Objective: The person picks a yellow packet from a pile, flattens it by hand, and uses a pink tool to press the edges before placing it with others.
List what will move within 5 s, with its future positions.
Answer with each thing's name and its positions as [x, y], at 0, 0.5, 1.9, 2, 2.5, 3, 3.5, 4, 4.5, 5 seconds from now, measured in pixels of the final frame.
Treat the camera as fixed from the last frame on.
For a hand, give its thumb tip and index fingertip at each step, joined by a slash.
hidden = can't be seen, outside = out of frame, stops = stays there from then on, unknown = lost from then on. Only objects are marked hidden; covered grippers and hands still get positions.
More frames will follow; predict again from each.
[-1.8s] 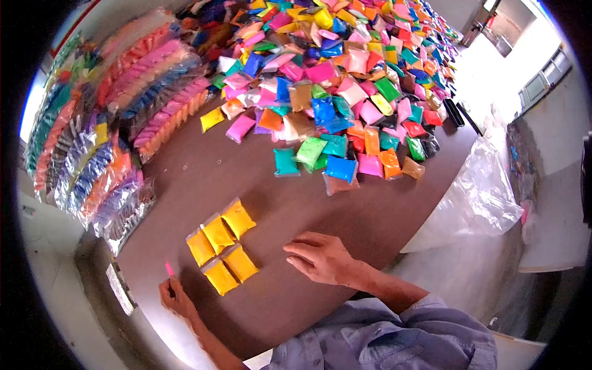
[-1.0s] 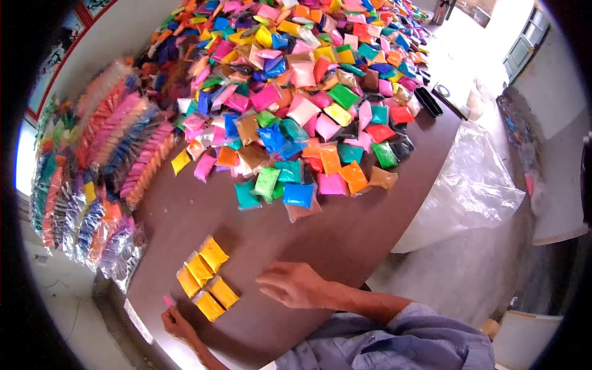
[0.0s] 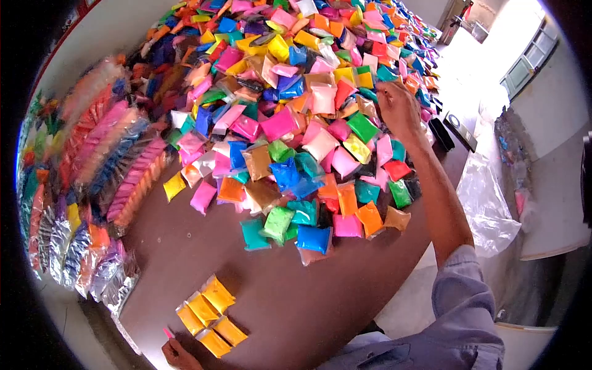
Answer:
yellow packet: [364, 79] [364, 81] [270, 342] [268, 346] [272, 353] [270, 352] [276, 357] [280, 353] [270, 346] [274, 347]
pink plastic tool: [171, 339] [170, 337] [183, 344] stops
left hand: [171, 337]/[172, 341] [171, 336]/[173, 340] [199, 365]/[194, 365] [237, 369]/[229, 365] [277, 365]/[271, 360] [271, 361]/[268, 356] [269, 358]/[270, 353] [274, 356]/[276, 349] [268, 352]/[270, 347] [280, 354]/[277, 348]
right hand: [382, 94]/[380, 86] [373, 83]/[369, 71] [283, 350]/[276, 343] [281, 355]/[274, 347] [280, 362]/[274, 352] [275, 359]/[270, 350] [278, 355]/[274, 351] [282, 351]/[279, 346] [279, 348]/[276, 343] [278, 347]/[276, 343]

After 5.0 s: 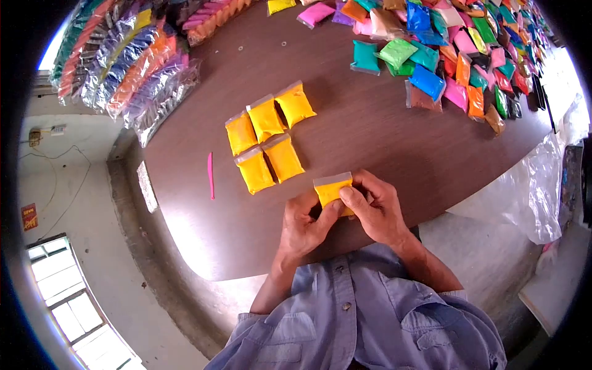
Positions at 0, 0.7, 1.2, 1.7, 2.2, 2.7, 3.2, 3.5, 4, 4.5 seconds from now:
left hand: [340, 203]/[338, 196] [343, 202]/[341, 194] [340, 202]/[340, 194] [336, 205]/[336, 198] [332, 205]/[335, 195] [328, 198]/[331, 195] [328, 197]/[329, 191] [331, 196]/[331, 193] stops

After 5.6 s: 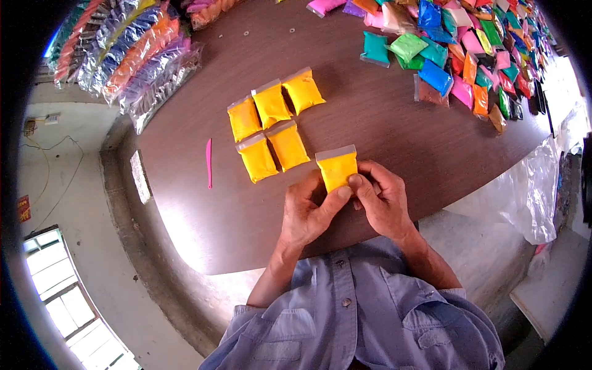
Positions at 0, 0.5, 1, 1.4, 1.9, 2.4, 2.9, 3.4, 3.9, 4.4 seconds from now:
yellow packet: [338, 169] [338, 167] [341, 167] [338, 174] [338, 184] [341, 190] [341, 194] [343, 188] [344, 184] [336, 176]
left hand: [344, 187]/[341, 178] [342, 188]/[340, 184] [340, 186]/[337, 182] [337, 186]/[334, 179] [336, 186]/[335, 179] [333, 185]/[333, 182] [332, 186]/[333, 180] [333, 185]/[334, 181] [345, 194]/[334, 190] [345, 190]/[343, 181]

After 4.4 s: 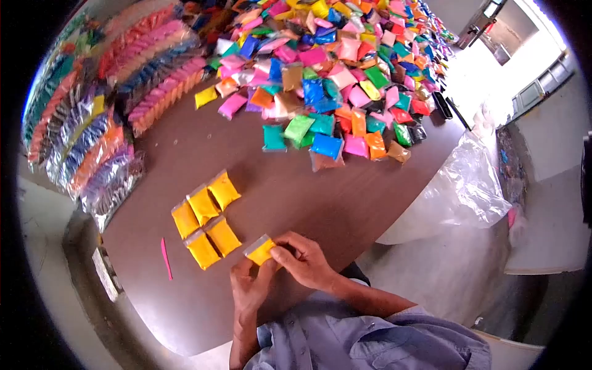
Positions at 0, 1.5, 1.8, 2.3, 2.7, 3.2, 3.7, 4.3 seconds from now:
yellow packet: [262, 251] [257, 240] [256, 239] [261, 240] [263, 248] [267, 256] stops
left hand: [272, 260]/[270, 253] [264, 256]/[264, 250] [263, 256]/[263, 252] [263, 254]/[262, 254] [262, 257]/[263, 256] [266, 260]/[265, 256] [262, 257]/[263, 255] [259, 254]/[262, 253]

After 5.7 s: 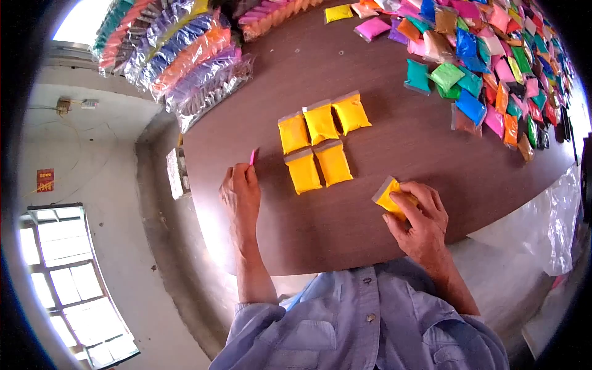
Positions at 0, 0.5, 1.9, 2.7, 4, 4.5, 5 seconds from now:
yellow packet: [394, 198] [404, 196] [422, 204] [419, 197] [418, 204] [415, 201] [413, 202]
pink plastic tool: [253, 161] [293, 177] [425, 181] [418, 172] [406, 189] [402, 199] [391, 196]
left hand: [250, 168]/[248, 169] [288, 190]/[289, 189] [404, 185]/[399, 183] [405, 177]/[398, 177] [396, 196]/[389, 196] [390, 207]/[386, 207] [382, 203]/[376, 204]
right hand: [390, 216]/[397, 197] [397, 216]/[404, 199] [417, 231]/[426, 208] [413, 219]/[425, 198] [423, 208]/[429, 199] stops

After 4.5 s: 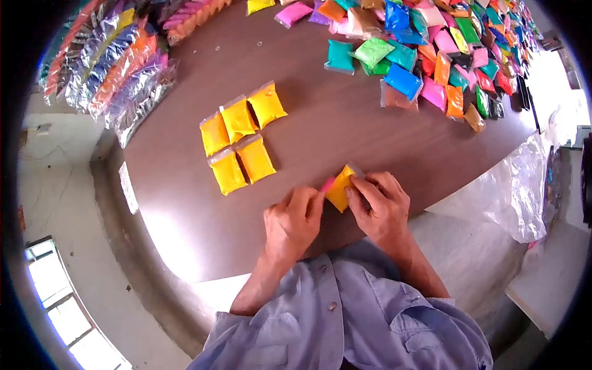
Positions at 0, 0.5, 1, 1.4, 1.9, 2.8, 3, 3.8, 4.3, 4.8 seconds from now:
pink plastic tool: [326, 188] [314, 186] [312, 182] [319, 189] [329, 194] [319, 179] [337, 188] [323, 173] [330, 161] [328, 169]
left hand: [318, 197]/[314, 197] [309, 193]/[303, 195] [306, 192]/[301, 192] [312, 197]/[308, 197] [320, 202]/[315, 202] [313, 190]/[308, 191] [326, 193]/[320, 194] [318, 180]/[310, 182] [326, 166]/[318, 169] [321, 177]/[314, 179]
right hand: [353, 190]/[356, 180] [351, 191]/[358, 182] [351, 189]/[351, 177] [352, 192]/[357, 180] [351, 191]/[355, 179] [347, 194]/[355, 179] [347, 193]/[355, 179] [347, 194]/[354, 180] [348, 194]/[356, 183] [345, 200]/[356, 186]

